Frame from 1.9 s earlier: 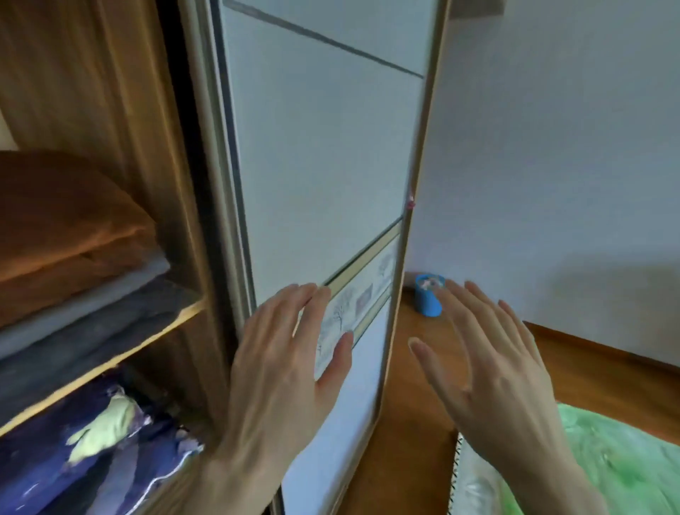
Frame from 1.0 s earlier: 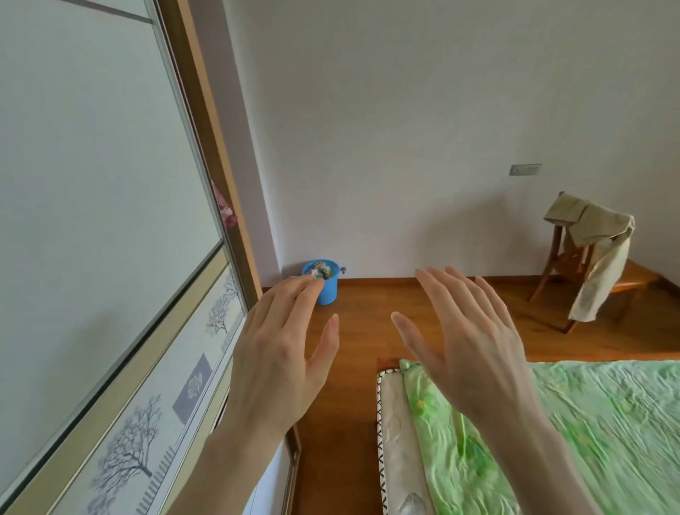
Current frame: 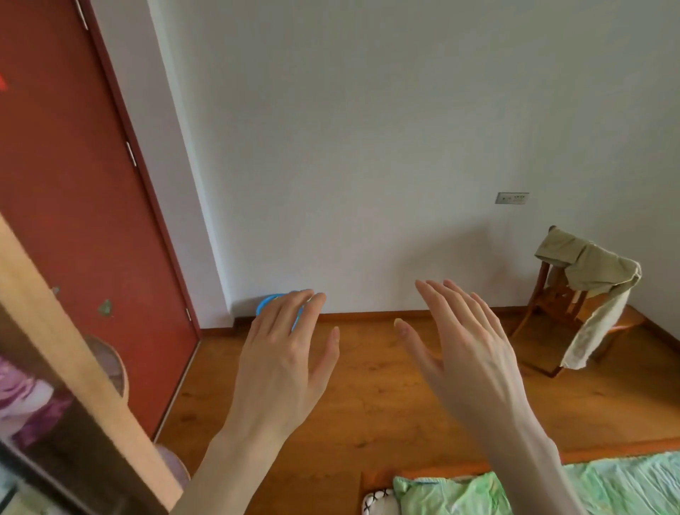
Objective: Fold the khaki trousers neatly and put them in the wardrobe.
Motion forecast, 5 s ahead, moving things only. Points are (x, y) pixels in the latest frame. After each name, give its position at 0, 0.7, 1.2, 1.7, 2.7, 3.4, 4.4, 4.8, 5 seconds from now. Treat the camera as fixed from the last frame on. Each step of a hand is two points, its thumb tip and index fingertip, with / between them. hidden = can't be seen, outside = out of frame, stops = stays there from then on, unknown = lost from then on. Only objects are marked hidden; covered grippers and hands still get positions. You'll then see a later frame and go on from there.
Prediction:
khaki trousers: (597, 269) (597, 269) (597, 269) (597, 269) (597, 269) (597, 269) (576, 264) (578, 247) (582, 237)
left hand: (332, 331)/(319, 299) (340, 236)/(333, 226) (386, 198)/(383, 192) (439, 189)/(440, 188) (522, 189)/(524, 188) (547, 224)/(543, 228) (543, 245)/(532, 248) (543, 222)/(539, 220) (552, 209)/(558, 209)
right hand: (402, 322)/(422, 285) (378, 235)/(396, 221) (411, 197)/(427, 190) (460, 199)/(480, 193) (541, 203)/(562, 202) (585, 241)/(591, 255) (582, 272)/(579, 280) (602, 258)/(609, 269) (618, 240)/(617, 240)

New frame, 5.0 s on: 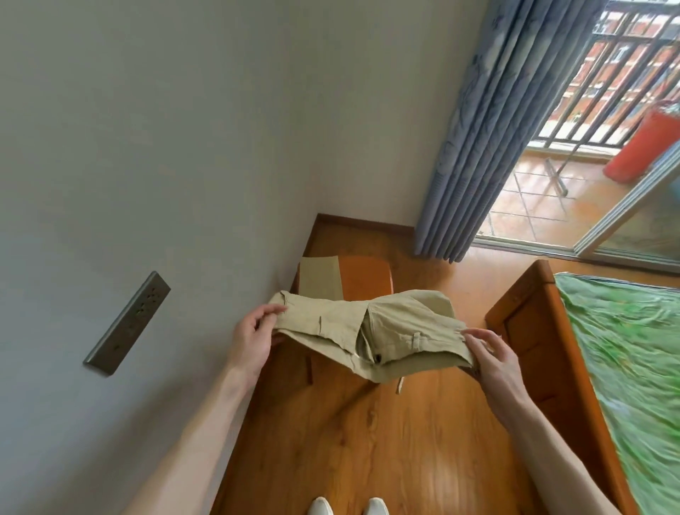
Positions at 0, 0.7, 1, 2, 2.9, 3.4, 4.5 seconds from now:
khaki trousers: (372, 327) (448, 284) (543, 296) outside outside outside hidden
left hand: (271, 313)/(284, 307) (371, 190)/(379, 176) (503, 126)/(542, 114) unknown
right hand: (468, 337)/(461, 333) (634, 208)/(630, 209) outside unknown

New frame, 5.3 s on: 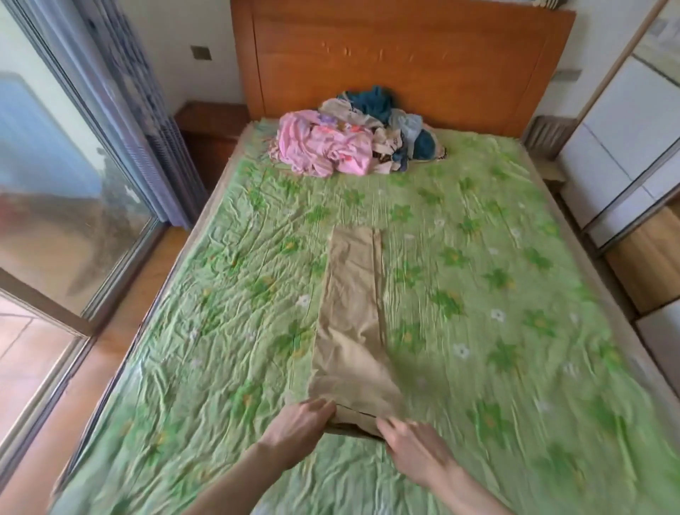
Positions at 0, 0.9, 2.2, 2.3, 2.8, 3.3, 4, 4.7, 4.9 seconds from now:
khaki trousers: (353, 334) (346, 371) (348, 388) (348, 389) (348, 389) (347, 384) (349, 375) (349, 372) (348, 383)
left hand: (315, 420)/(326, 413) (333, 421)/(325, 393) (305, 489)/(327, 469) (305, 493)/(329, 474) (298, 507)/(332, 470) (312, 449)/(300, 458) (336, 452)/(333, 420) (319, 458)/(328, 424) (324, 479)/(334, 445)
right hand: (396, 434)/(376, 413) (349, 404)/(358, 383) (388, 505)/(357, 479) outside/(357, 493) (378, 493)/(353, 482) (372, 455)/(376, 464) (367, 442)/(371, 417) (372, 477)/(369, 430) (375, 496)/(370, 456)

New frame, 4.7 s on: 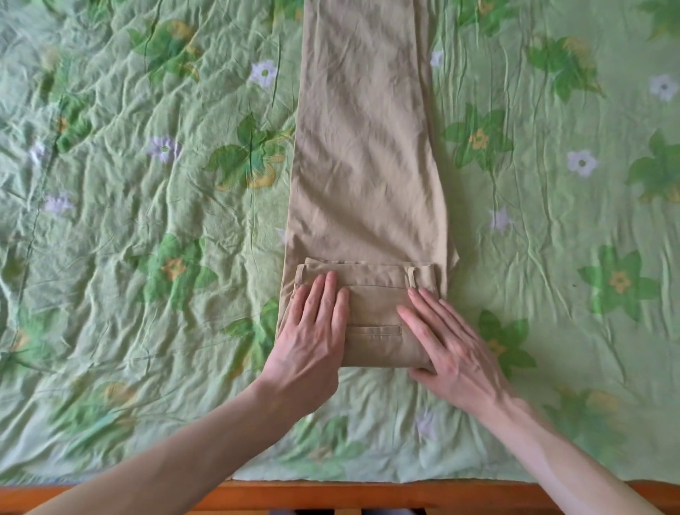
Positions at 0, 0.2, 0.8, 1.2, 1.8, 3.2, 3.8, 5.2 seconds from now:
khaki trousers: (367, 202) (365, 223) (362, 200) (360, 198) (360, 191) (356, 214) (353, 203) (357, 238)
left hand: (316, 351)/(330, 294) (329, 391)/(343, 330) (285, 269)/(293, 294) (288, 257)/(280, 284) (352, 297)/(332, 241) (327, 334)/(315, 324) (294, 249)/(279, 238) (343, 321)/(340, 293)
right hand: (409, 366)/(406, 301) (421, 405)/(413, 346) (447, 286)/(448, 286) (445, 258)/(445, 264) (388, 281)/(402, 235) (437, 328)/(444, 286) (406, 269)/(420, 227) (437, 339)/(441, 276)

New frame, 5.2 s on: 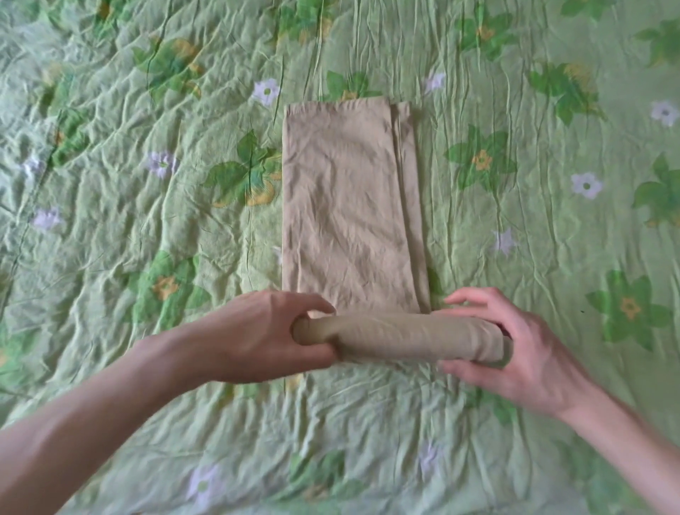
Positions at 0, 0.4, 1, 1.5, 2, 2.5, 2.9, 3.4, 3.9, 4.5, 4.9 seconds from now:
khaki trousers: (359, 260) (354, 248) (351, 235) (350, 230) (351, 245) (357, 284) (355, 246) (352, 227) (349, 223) (446, 208) hidden
left hand: (343, 351)/(340, 318) (283, 252)/(282, 273) (325, 267)/(307, 220) (345, 302)/(319, 235) (327, 318)/(326, 261) (309, 335)/(306, 288) (302, 253)/(277, 239) (290, 193)/(270, 199) (287, 182)/(279, 226) (300, 160)/(295, 143) unknown
right hand: (444, 372)/(447, 302) (438, 247)/(435, 240) (389, 267)/(403, 230) (386, 258)/(395, 224) (389, 331)/(391, 255) (421, 357)/(409, 295) (419, 246)/(462, 201) (399, 191)/(437, 176) (384, 186)/(413, 198) (595, 145)/(538, 176) unknown

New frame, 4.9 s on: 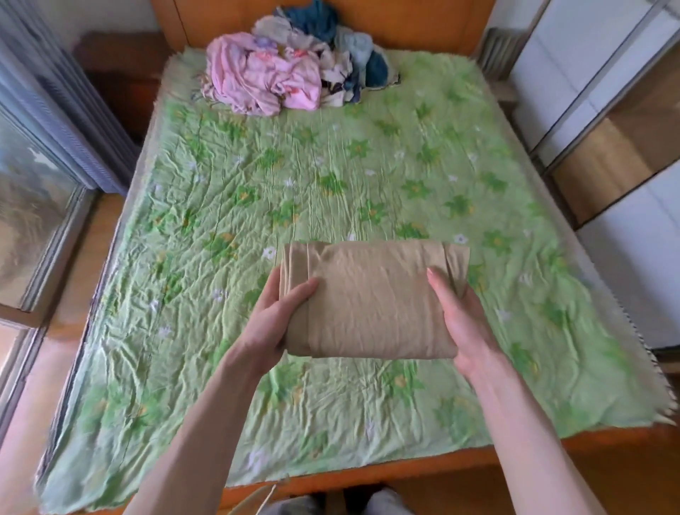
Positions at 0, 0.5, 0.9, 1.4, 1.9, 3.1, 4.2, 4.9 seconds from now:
khaki trousers: (374, 299) (524, 340) outside outside outside outside outside outside
left hand: (319, 281)/(308, 262) (463, 288)/(457, 261) outside outside outside outside outside outside
right hand: (426, 268)/(427, 272) outside/(644, 332) outside outside outside outside outside outside

